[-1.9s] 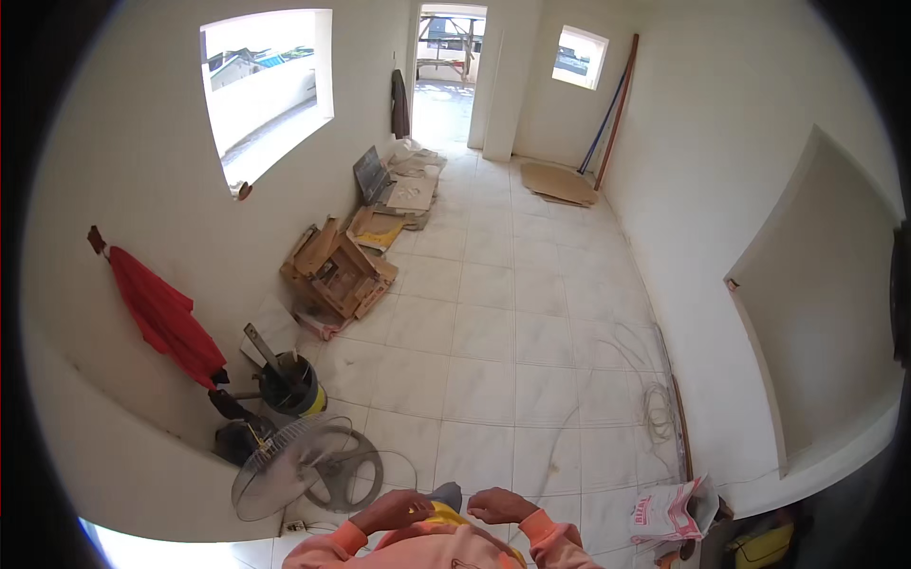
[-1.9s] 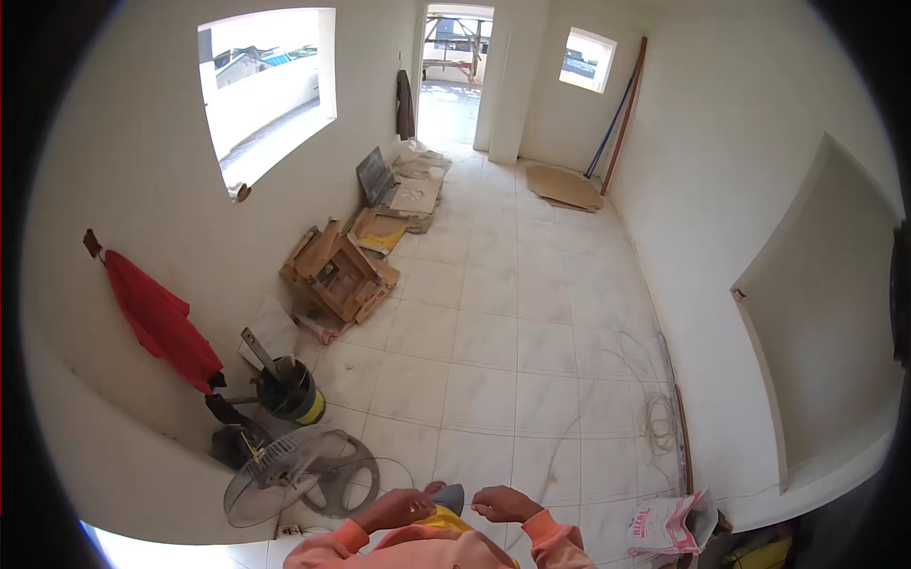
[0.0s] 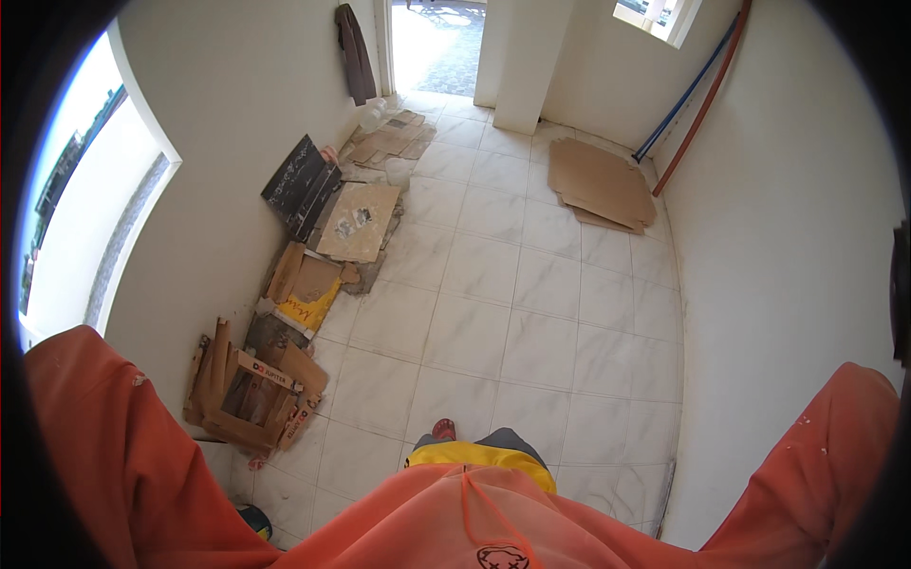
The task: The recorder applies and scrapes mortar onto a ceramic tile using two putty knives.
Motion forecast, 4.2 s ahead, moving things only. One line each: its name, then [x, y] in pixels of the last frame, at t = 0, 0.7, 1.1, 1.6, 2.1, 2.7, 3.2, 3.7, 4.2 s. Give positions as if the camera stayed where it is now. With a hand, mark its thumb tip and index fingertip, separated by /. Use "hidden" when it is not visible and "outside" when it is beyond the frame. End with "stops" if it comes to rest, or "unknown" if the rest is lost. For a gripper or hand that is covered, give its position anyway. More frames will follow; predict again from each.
beige marbled ceramic tile: [359, 222] [359, 222] [359, 222] [359, 222] [359, 222] [362, 221] [360, 229] [361, 230] [381, 239]
dark metal putty knife: [364, 216] [364, 216] [364, 216] [364, 216] [364, 216] [364, 216] [361, 218] [362, 219] [381, 233]
light gray metal putty knife: [346, 228] [346, 228] [346, 228] [346, 228] [346, 228] [346, 228] [342, 230] [343, 232] [358, 247]

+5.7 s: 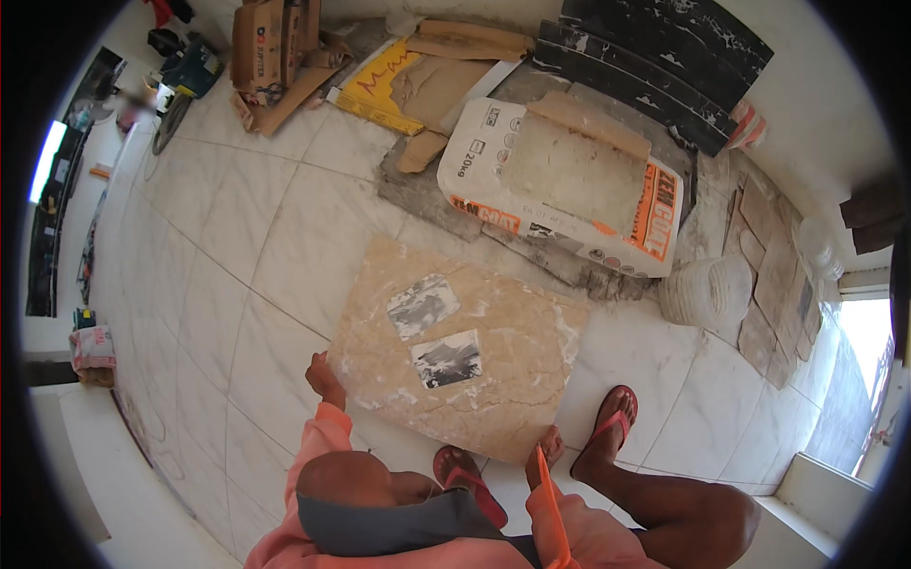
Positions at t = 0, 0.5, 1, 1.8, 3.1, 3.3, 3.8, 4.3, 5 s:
left hand: [321, 351]/[328, 353] [313, 352]/[317, 351] [330, 341]/[332, 347] [355, 309]/[348, 291] [451, 356]/[417, 354] [454, 368]/[417, 370] [437, 354]/[403, 353] [417, 324]/[407, 296] [427, 354]/[406, 351]
right hand: [555, 424]/[545, 438] [541, 413]/[530, 429] [539, 406]/[535, 433] [481, 343]/[489, 342] [445, 304]/[426, 270] [445, 307]/[423, 268] [444, 306]/[424, 267] [460, 335]/[455, 303] [482, 354]/[465, 313]

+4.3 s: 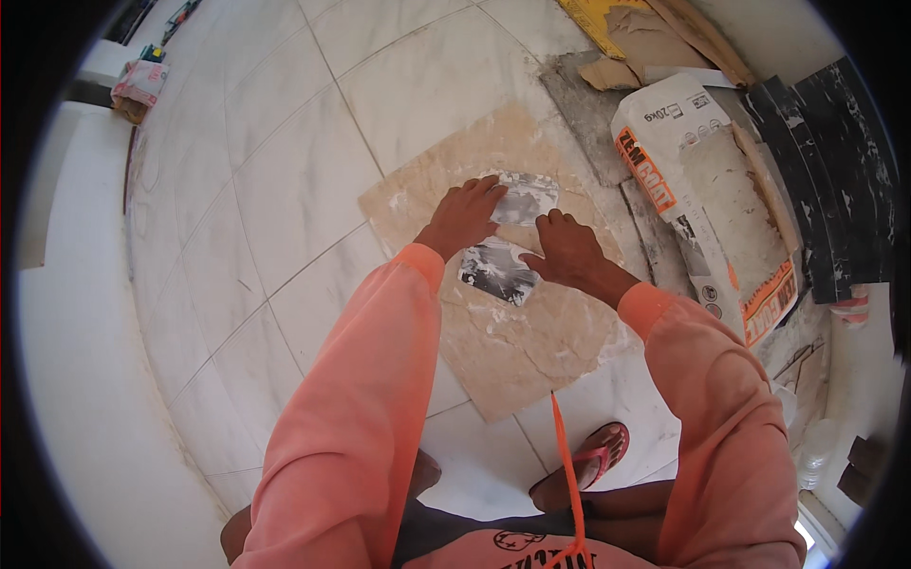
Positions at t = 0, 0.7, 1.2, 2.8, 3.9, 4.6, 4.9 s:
dark metal putty knife: [498, 270] [506, 267] [507, 271] [552, 248] [564, 216] [593, 161] [578, 148]
light gray metal putty knife: [524, 199] [524, 199] [524, 199] [509, 187] [378, 233] [395, 276] [368, 290]
left hand: [493, 222]/[505, 187] [478, 259]/[458, 240] [480, 285]/[488, 235] [494, 226]/[501, 180] [357, 233]/[362, 236] [372, 281]/[380, 283] [351, 297]/[361, 296]
right hand: [529, 265]/[547, 230] [533, 299]/[547, 247] [525, 292]/[541, 255] [559, 223]/[555, 226] [559, 200]/[566, 191] [588, 142]/[594, 133] [564, 128]/[578, 119]

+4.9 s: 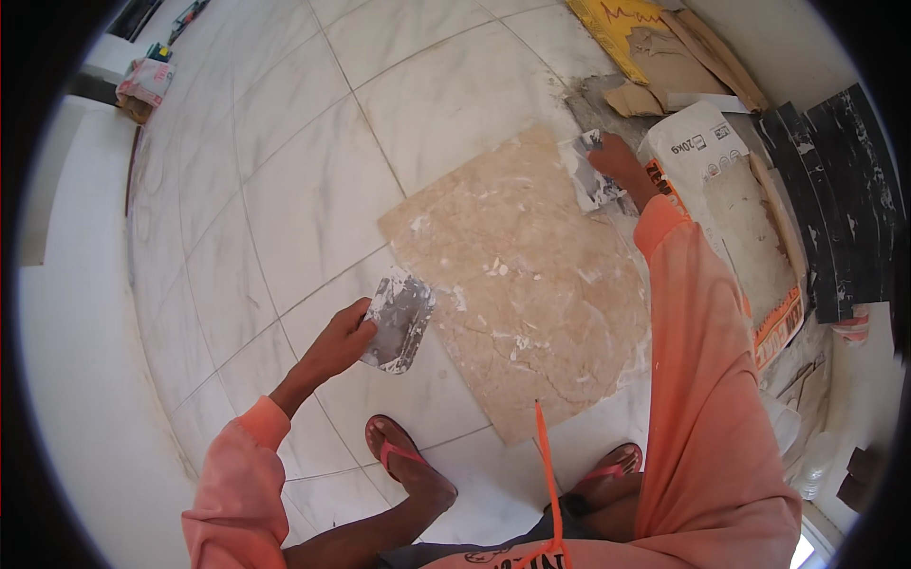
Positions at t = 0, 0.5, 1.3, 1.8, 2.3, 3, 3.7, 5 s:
dark metal putty knife: [598, 175] [549, 168] [485, 180] [488, 188] [501, 231] [521, 227] [593, 229] [720, 428]
light gray metal putty knife: [396, 321] [393, 325] [394, 329] [397, 334] [409, 337] [418, 346] [429, 342] [456, 340]
left hand: [371, 324]/[380, 323] [369, 329]/[377, 328] [376, 338]/[383, 335] [378, 339]/[382, 339] [385, 337]/[392, 339] [395, 348]/[399, 349] [404, 342]/[407, 344] [428, 336]/[431, 338]
right hand: [585, 154]/[597, 145] [549, 150]/[545, 136] [473, 170]/[468, 154] [478, 187]/[469, 176] [495, 229]/[484, 220] [514, 223]/[504, 211] [584, 219]/[585, 207] [721, 420]/[722, 388]

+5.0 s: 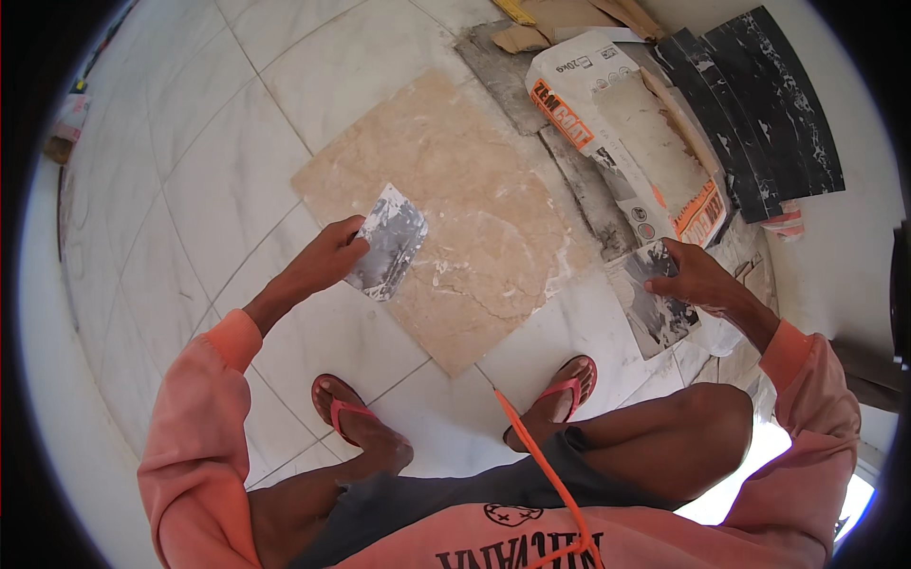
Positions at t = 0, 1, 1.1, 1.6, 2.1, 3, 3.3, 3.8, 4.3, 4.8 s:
dark metal putty knife: [653, 296] [578, 271] [585, 280] [565, 244] [541, 216] [497, 273] [499, 294] [459, 296] [449, 260] [474, 301]
light gray metal putty knife: [386, 242] [397, 252] [394, 252] [385, 248] [370, 253] [370, 244] [348, 249] [347, 260] [344, 271] [398, 337]
left hand: [361, 243]/[365, 249] [374, 251]/[380, 254] [367, 254]/[374, 256] [361, 248]/[368, 250] [348, 254]/[353, 258] [347, 247]/[357, 251] [327, 253]/[337, 256] [324, 266]/[333, 266] [318, 280]/[330, 272] [370, 349]/[380, 340]
right hand: [650, 285]/[645, 261] [582, 258]/[588, 256] [591, 267]/[595, 268] [568, 227]/[576, 224] [545, 196]/[549, 196] [499, 263]/[507, 256] [500, 281]/[508, 275] [448, 318]/[446, 306] [440, 279]/[437, 268] [468, 317]/[461, 303]

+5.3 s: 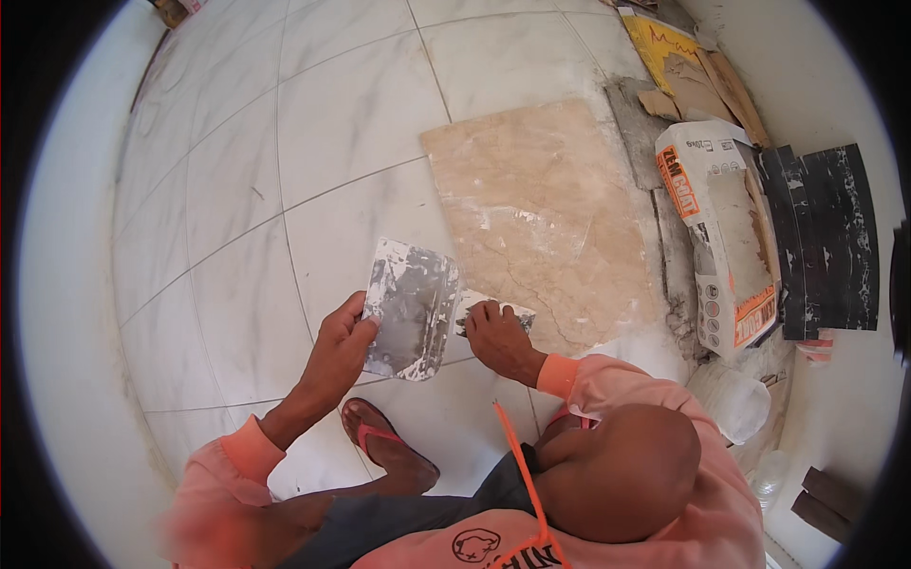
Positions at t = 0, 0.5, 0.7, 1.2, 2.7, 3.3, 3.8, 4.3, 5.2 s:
dark metal putty knife: [495, 316] [476, 246] [485, 234] [568, 295] [581, 254] [582, 183] [610, 150] [530, 193] [502, 181]
left hand: [376, 320]/[392, 308] [373, 317]/[389, 304] [373, 319]/[388, 310] [375, 324]/[391, 311] [391, 322]/[404, 316] [393, 324]/[404, 320] [384, 335]/[397, 328] stops
right hand: [478, 333]/[481, 322] [460, 253]/[464, 237] [464, 240]/[472, 226] [570, 287]/[575, 285] [585, 240]/[588, 242] [574, 173]/[583, 169] [598, 141]/[603, 129] [522, 191]/[520, 174] [495, 181]/[484, 166]

